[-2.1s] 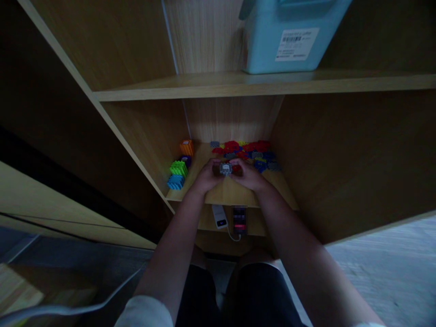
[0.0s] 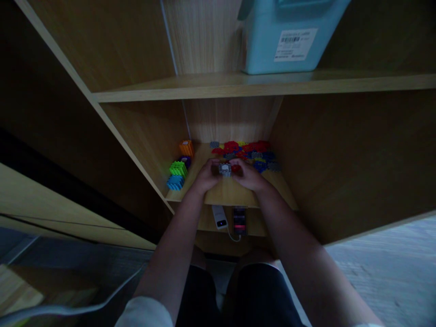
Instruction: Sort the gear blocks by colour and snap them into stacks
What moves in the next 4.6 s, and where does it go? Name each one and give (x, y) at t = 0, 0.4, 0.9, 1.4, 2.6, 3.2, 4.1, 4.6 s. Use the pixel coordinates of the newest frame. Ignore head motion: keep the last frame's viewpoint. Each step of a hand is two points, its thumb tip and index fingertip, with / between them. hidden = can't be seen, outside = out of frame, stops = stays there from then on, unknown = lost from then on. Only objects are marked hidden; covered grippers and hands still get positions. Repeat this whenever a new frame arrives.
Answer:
left hand: (222, 177)/(220, 162) (223, 175)/(220, 162) (215, 170)/(214, 161) (217, 172)/(216, 164) (219, 175)/(219, 170) stops

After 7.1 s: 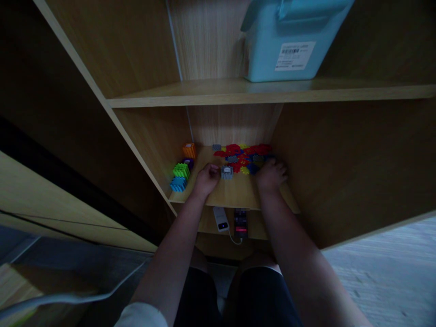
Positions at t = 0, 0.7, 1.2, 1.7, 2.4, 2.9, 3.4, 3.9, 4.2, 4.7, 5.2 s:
flat grey gear block: (275, 168) (227, 168) stops
left hand: (216, 174)/(218, 169) (223, 172)/(226, 169) (221, 170)/(222, 168) (223, 170)/(223, 167) (224, 172)/(225, 169) (220, 171)/(224, 168) (220, 175)/(220, 161) (226, 177)/(223, 164) (225, 176)/(223, 164) stops
right hand: (267, 166)/(268, 162) (230, 172)/(228, 170) (230, 171)/(226, 168) (229, 170)/(226, 168) (230, 170)/(226, 169) (229, 171)/(228, 168) (231, 171)/(233, 167) (230, 174)/(232, 170) (230, 175)/(232, 170) (230, 175)/(232, 171) (248, 163)/(246, 162)

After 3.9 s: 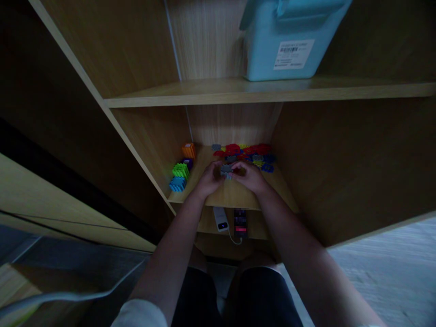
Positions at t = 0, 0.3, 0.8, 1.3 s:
right hand: (229, 174)/(232, 170) (229, 174)/(231, 170) (229, 174)/(231, 171) (247, 162)/(245, 161)

